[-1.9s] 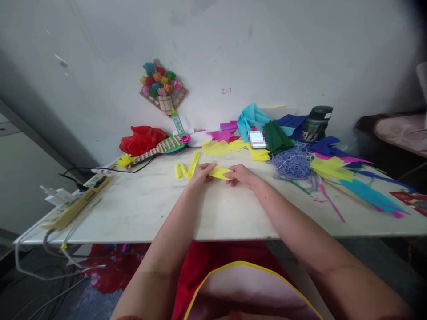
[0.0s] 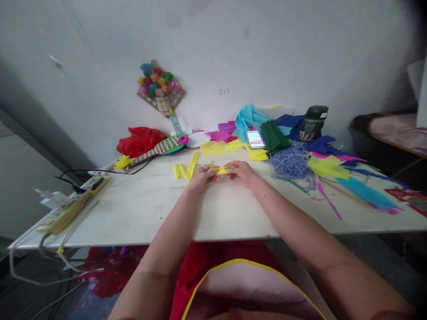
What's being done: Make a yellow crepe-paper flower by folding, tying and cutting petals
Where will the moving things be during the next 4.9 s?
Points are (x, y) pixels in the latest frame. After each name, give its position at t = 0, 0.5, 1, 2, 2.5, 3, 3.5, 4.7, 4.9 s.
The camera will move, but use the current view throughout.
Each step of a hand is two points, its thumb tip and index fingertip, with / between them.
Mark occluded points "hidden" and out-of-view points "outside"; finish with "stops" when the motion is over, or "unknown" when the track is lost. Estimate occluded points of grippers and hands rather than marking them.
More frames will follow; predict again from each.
left hand: (218, 171)/(218, 168) (216, 172)/(217, 168) (216, 171)/(217, 169) (215, 171)/(216, 168) (215, 166)/(217, 171) (213, 164)/(211, 167) (221, 169)/(217, 178) stops
right hand: (225, 170)/(225, 167) (227, 171)/(226, 167) (228, 170)/(226, 167) (225, 168)/(225, 169) (224, 171)/(224, 168) (225, 169)/(226, 165) (222, 175)/(221, 171) (226, 160)/(224, 172) (221, 166)/(225, 174)

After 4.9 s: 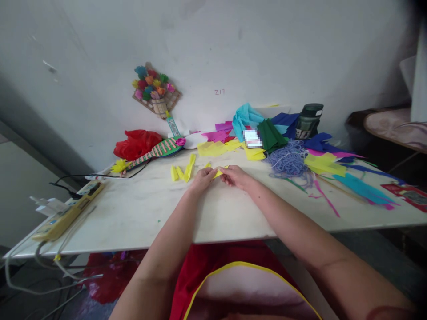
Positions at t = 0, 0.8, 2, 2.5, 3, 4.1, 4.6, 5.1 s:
yellow crepe-paper strip: (218, 173) (222, 173) (221, 179) (222, 177) (220, 176) (222, 172) (224, 166) (225, 166)
left hand: (219, 170)/(214, 179) (221, 177)/(216, 182) (224, 175)/(219, 182) (225, 176)/(218, 182) (223, 174)/(217, 181) (219, 173)/(216, 178) (208, 165)/(207, 170) (205, 172)/(203, 171)
right hand: (219, 167)/(223, 175) (220, 166)/(227, 171) (221, 168)/(228, 175) (224, 166)/(229, 174) (221, 168)/(228, 174) (223, 164)/(229, 172) stops

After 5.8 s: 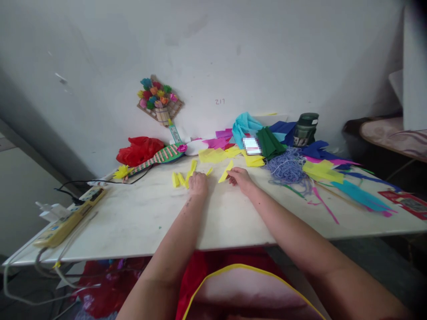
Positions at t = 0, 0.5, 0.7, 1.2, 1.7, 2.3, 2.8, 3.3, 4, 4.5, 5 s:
folded yellow crepe-paper petal: (209, 172) (216, 173) (218, 174) (222, 175) (223, 177) stops
left hand: (202, 180)/(205, 180) (215, 174)/(214, 177) (217, 176)/(216, 178) (218, 178)/(217, 180) (219, 179)/(219, 181) (222, 180)/(217, 174) (221, 180)/(215, 173) (222, 181)/(217, 174) stops

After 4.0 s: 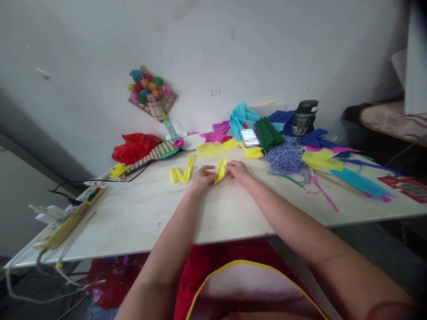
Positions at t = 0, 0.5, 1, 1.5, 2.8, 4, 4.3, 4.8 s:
right hand: (225, 167)/(226, 169) (224, 167)/(226, 169) (223, 169)/(224, 171) (223, 170)/(224, 172) (220, 169)/(223, 171) (219, 169)/(217, 171) (220, 168)/(217, 171) (217, 170)/(216, 174)

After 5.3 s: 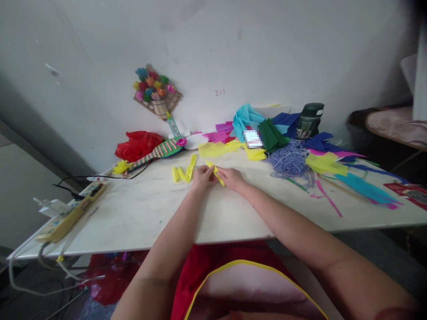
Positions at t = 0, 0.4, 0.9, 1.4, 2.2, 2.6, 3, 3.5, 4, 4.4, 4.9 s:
yellow crepe-paper strip: (217, 174) (219, 175) (223, 170) (226, 169) (225, 175) (227, 174) (227, 175) (226, 173) (225, 174) (227, 171) (230, 172)
folded yellow crepe-paper petal: (217, 174) (219, 175) (223, 170) (226, 168) hidden hidden hidden hidden hidden hidden hidden
folded yellow crepe-paper petal: (189, 173) (189, 173) (189, 173) (206, 164) (215, 169) (218, 168) (218, 172) (219, 171) (218, 172) (222, 169) (225, 167)
folded yellow crepe-paper petal: (193, 160) (193, 160) (193, 160) (193, 160) (193, 160) (193, 160) (193, 160) (193, 160) (193, 160) (200, 155) (220, 166)
left hand: (216, 165)/(212, 172) (216, 165)/(213, 173) (189, 172)/(188, 172) (205, 165)/(203, 166) (216, 169)/(213, 171) (218, 170)/(215, 172) (218, 173)/(216, 174) (200, 168)/(196, 168) (199, 164)/(196, 164) (202, 157)/(202, 159) (220, 172)/(215, 162)
right hand: (217, 174)/(213, 170) (217, 172)/(218, 177) (223, 169)/(225, 175) (226, 167)/(225, 169) (221, 170)/(219, 167) (220, 168)/(222, 172) (223, 170)/(223, 173) (224, 170)/(224, 173) (224, 171)/(224, 174) (226, 169)/(226, 172) (228, 167)/(228, 169)

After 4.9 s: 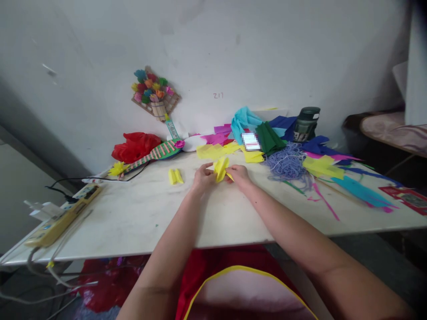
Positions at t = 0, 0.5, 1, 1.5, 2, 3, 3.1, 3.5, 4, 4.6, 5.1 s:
yellow crepe-paper strip: (228, 174) (222, 173) (221, 172) (220, 174) stops
folded yellow crepe-paper petal: (218, 168) (220, 173) (217, 171) stops
left hand: (218, 174)/(213, 164) (218, 170)/(219, 172) (216, 170)/(213, 165) (218, 172)/(214, 167) (215, 173)/(212, 168) (215, 172)/(214, 169) (216, 171)/(215, 169) (217, 170)/(215, 173) stops

